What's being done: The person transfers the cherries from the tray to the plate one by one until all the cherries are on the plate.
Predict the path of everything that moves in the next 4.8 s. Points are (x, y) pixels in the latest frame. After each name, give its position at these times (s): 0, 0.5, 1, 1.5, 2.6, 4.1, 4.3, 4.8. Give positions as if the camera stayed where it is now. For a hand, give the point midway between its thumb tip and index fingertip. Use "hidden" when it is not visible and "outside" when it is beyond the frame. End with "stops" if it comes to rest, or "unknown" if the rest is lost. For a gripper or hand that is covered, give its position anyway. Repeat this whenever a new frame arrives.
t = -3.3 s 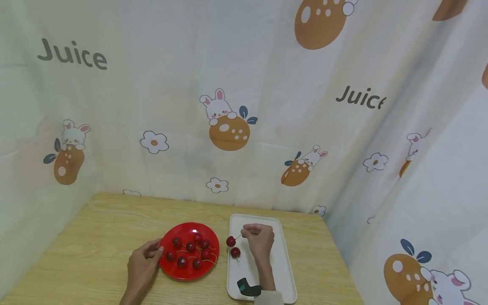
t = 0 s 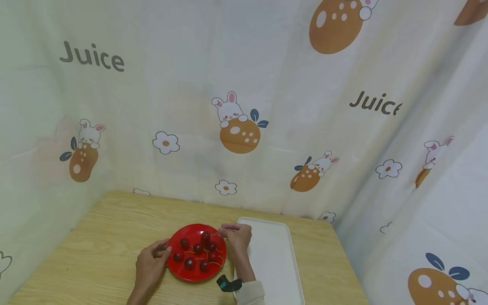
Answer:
dark red cherry with stem: (206, 236) (202, 235) (198, 235) (197, 237) stops
right hand: (230, 225) (226, 224) (222, 225) (219, 225) (216, 230) (231, 232) (237, 233) (249, 238)

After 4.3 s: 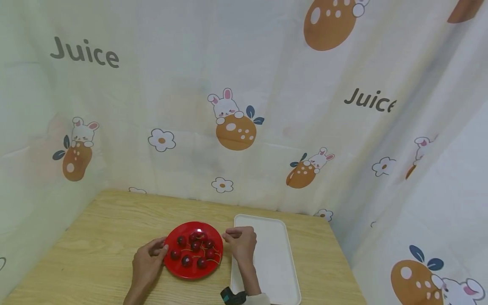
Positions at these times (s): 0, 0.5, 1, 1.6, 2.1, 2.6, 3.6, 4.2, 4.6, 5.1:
right hand: (234, 230) (246, 235) (251, 242) (250, 253) (251, 257) (253, 256) (256, 250) (257, 248) stops

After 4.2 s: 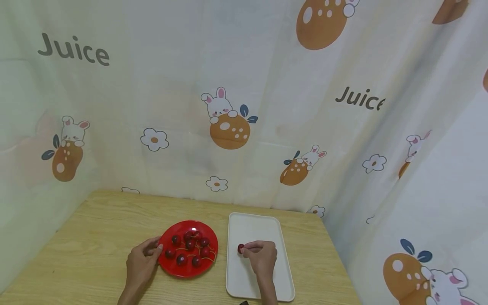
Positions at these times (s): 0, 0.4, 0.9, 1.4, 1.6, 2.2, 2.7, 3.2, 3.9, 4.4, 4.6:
dark red cherry with stem: (241, 248) (241, 247) (240, 246) (241, 244) (240, 243) (238, 239) (234, 236) (229, 232) (218, 226) (210, 224) (208, 224)
right hand: (252, 245) (252, 244) (252, 242) (254, 239) (253, 238) (252, 236) (249, 233) (244, 230) (234, 226) (226, 224) (224, 224)

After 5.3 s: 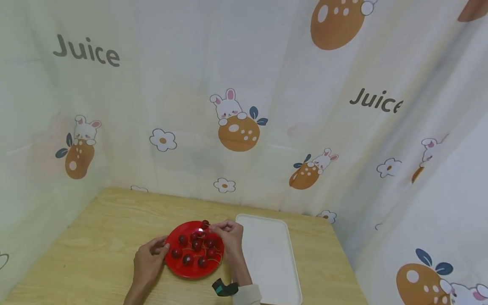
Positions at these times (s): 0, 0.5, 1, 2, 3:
dark red cherry with stem: (205, 225) (199, 225) (196, 224) (190, 229) (188, 234)
right hand: (222, 224) (216, 222) (211, 223) (204, 226) (200, 232)

